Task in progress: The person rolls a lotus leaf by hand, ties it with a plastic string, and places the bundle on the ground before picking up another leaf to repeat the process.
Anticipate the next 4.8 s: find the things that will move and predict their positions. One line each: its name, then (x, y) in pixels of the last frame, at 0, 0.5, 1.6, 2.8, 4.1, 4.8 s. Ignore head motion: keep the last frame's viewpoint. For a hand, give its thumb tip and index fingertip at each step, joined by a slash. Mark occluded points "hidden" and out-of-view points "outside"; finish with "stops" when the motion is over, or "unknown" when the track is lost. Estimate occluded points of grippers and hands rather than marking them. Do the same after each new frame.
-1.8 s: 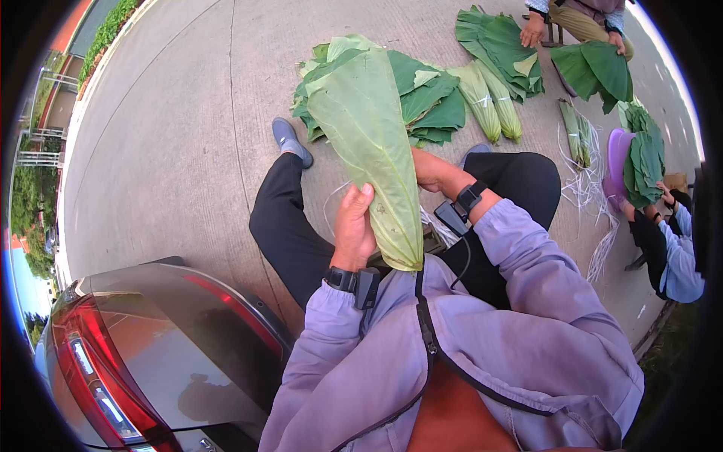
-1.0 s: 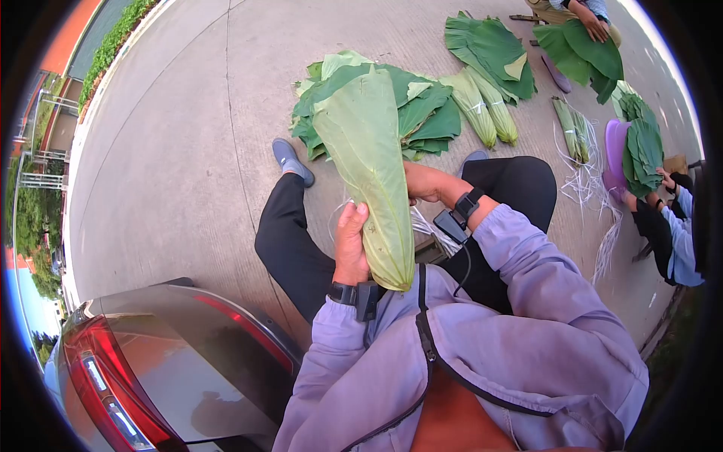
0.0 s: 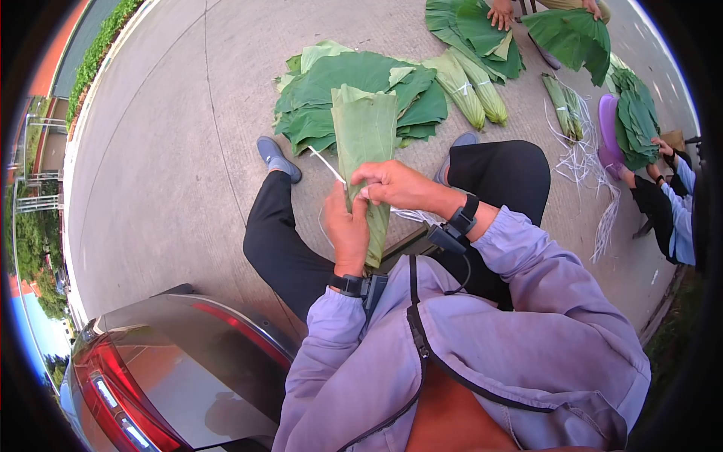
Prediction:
rolled lotus leaf bundle: (367, 160) (375, 160) (360, 166) (274, 201) (292, 203) (295, 189)
white plastic string: (337, 175) (353, 177) (354, 192) (294, 225) (291, 236) (331, 211)
left hand: (361, 197)/(341, 179) (370, 200)/(357, 180) (357, 197)/(359, 189) (294, 232)/(310, 219) (317, 217)/(316, 199) (321, 210)/(291, 197)
right hand: (363, 194)/(352, 188) (355, 191)/(356, 191) (351, 193)/(356, 198) (283, 233)/(293, 236) (301, 241)/(299, 232) (347, 238)/(337, 228)

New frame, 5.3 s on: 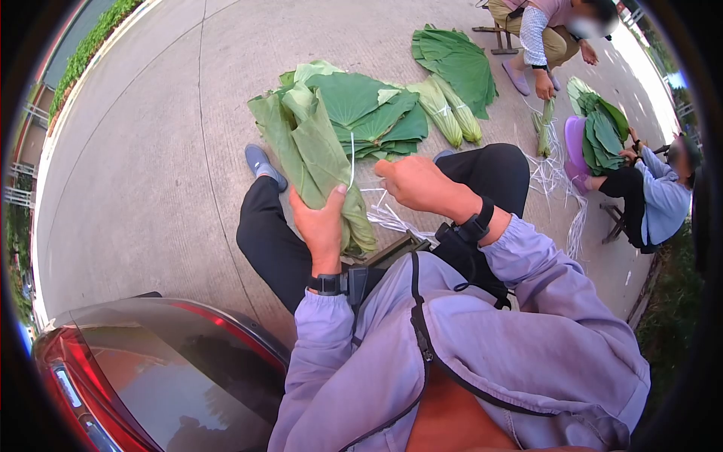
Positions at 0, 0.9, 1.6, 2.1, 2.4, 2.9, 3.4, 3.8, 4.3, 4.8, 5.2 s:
rolled lotus leaf bundle: (316, 167) (325, 160) (322, 158) (321, 151) (324, 150) (317, 130) (373, 115) (389, 108) (382, 110) (369, 109) (370, 113)
white plastic string: (351, 172) (361, 169) (363, 187) (366, 196) (369, 194) (386, 196) (395, 201) (415, 202) (420, 218) (402, 192) (399, 161)
left hand: (341, 187)/(305, 175) (350, 186)/(313, 170) (351, 186)/(310, 170) (344, 192)/(305, 169) (339, 198)/(305, 171) (350, 187)/(315, 161) (376, 197)/(343, 149) (399, 194)/(367, 145) (395, 205)/(370, 155) (385, 180)/(352, 140) (382, 161)/(346, 129)
right hand: (388, 183)/(387, 175) (370, 188)/(367, 182) (380, 184)/(378, 178) (387, 205)/(385, 201) (396, 193)/(394, 192) (421, 208)/(419, 207) (430, 216)/(402, 186) (416, 215)/(380, 179) (466, 195)/(418, 154) (414, 171)/(404, 178) (398, 171)/(392, 166)

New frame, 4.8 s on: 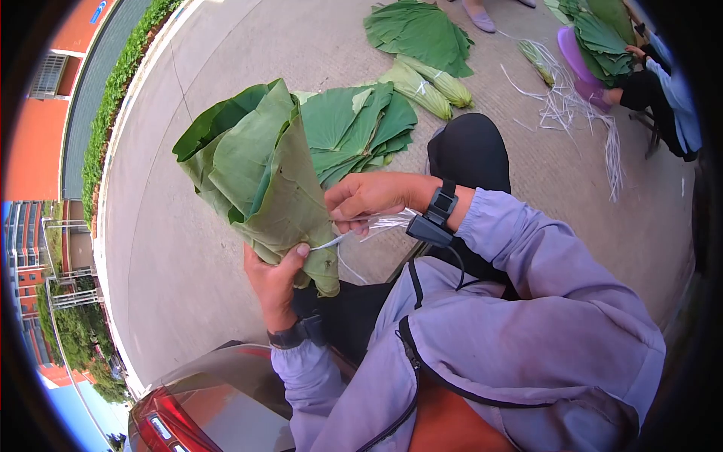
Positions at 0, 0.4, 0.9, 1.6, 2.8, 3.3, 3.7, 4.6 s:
rolled lotus leaf bundle: (269, 190) (288, 178) (291, 179) (306, 197) (317, 167) (349, 157) (339, 158) (319, 204)
white plastic string: (330, 242) (333, 204) (331, 199) (331, 157) hidden (360, 146) stops
left hand: (302, 244)/(272, 218) (313, 215)/(277, 200) (320, 204)/(289, 202) (279, 262)/(277, 229) (395, 243)/(381, 217) (332, 222)/(304, 212) (333, 223)/(315, 222) (357, 212)/(341, 193)
right hand: (334, 218)/(335, 224) (333, 215)/(335, 206) (338, 196)/(346, 203) (334, 161)/(343, 166) (329, 169)/(331, 166) (333, 192)/(330, 186) (329, 182)/(328, 176) (331, 181)/(331, 174)

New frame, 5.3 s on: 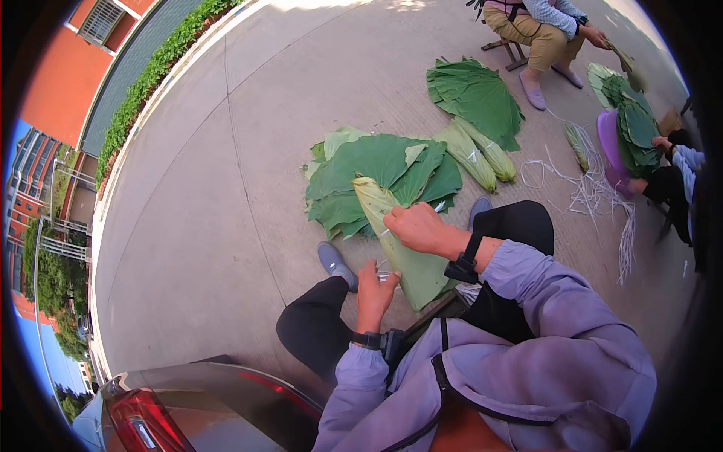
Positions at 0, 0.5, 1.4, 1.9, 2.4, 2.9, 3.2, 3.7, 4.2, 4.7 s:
rolled lotus leaf bundle: (401, 243) (416, 221) (414, 262) (404, 252) (403, 231) (397, 258) (413, 267) (419, 263) (410, 256) (415, 245)
white plastic string: (386, 231) (440, 213) (391, 247) (390, 248) (435, 211) (435, 211) hidden hidden hidden hidden
left hand: (395, 273)/(373, 260) (389, 267)/(366, 253) (416, 276)/(396, 258) (421, 273)/(400, 260) (388, 270)/(370, 256) (415, 277)/(409, 261) (389, 277)/(376, 251) (401, 274)/(372, 252) (384, 259)/(391, 241) (386, 242)/(389, 226)
right hand: (402, 230)/(399, 225) (404, 243)/(405, 237) (405, 242)/(401, 234) (401, 241)/(396, 234) (402, 241)/(400, 233) (404, 239)/(401, 232) (402, 247)/(397, 240) (396, 251)/(392, 244) (392, 251)/(395, 243) (404, 227)/(410, 225)

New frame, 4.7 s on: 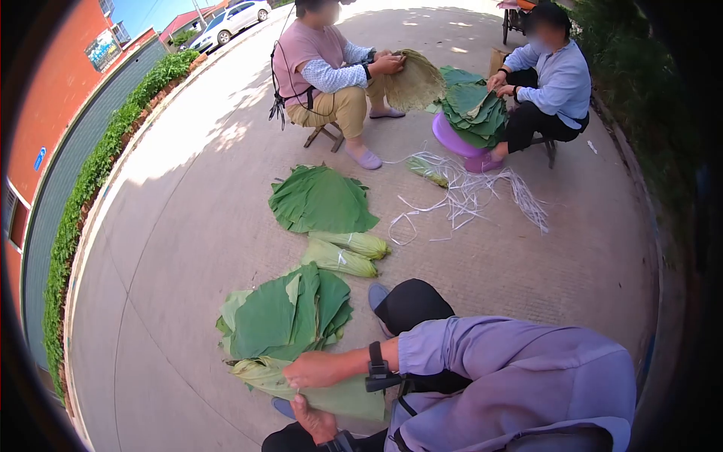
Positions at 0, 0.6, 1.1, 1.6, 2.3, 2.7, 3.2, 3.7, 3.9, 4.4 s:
rolled lotus leaf bundle: (316, 388) (320, 403) (295, 400) (301, 394) (288, 385) (289, 387) (289, 388) (288, 393) (289, 398) (288, 401)
left hand: (295, 398)/(294, 380) (306, 406)/(302, 391) (286, 425)/(278, 403) (289, 416)/(300, 397) (311, 413)/(300, 391) (311, 417)/(297, 393) (308, 416)/(297, 393) (304, 413)/(297, 397) (304, 416)/(297, 400) (305, 420)/(295, 404)
right hand: (294, 386)/(300, 380) (297, 394)/(303, 395) (291, 389)/(296, 385) (289, 386)/(291, 381) (297, 386)/(298, 380) (294, 387)/(293, 383) (305, 388)/(300, 384) (305, 390)/(305, 385) (311, 399)/(308, 390) (312, 396)/(308, 391)

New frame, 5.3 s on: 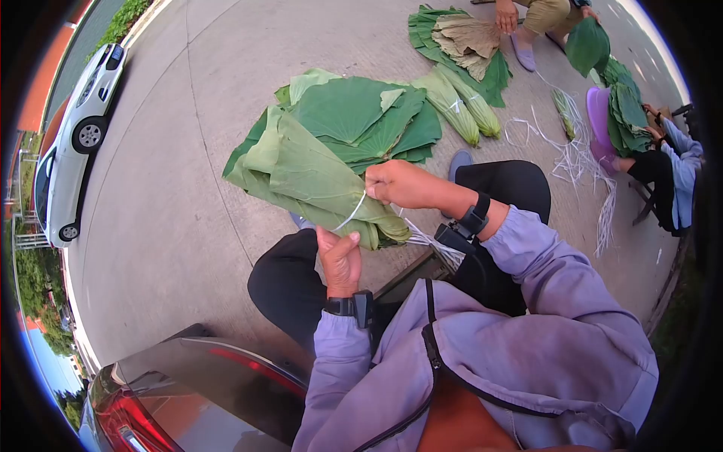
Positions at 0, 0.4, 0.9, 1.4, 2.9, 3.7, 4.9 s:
rolled lotus leaf bundle: (319, 186) (319, 219) (317, 201) (359, 233) (379, 227) stops
white plastic string: (354, 210) (364, 176) (364, 201) (359, 177) (354, 201) stops
left hand: (357, 235)/(331, 201) (364, 234)/(341, 209) (350, 231)/(331, 206) (326, 235)/(353, 216) (350, 227)/(361, 202) stops
right hand: (371, 192)/(374, 192) (366, 188)/(371, 192) (367, 189)/(370, 194) (370, 175)/(374, 181) (373, 185)/(370, 180) (371, 197)/(368, 194) (371, 200)/(362, 189)

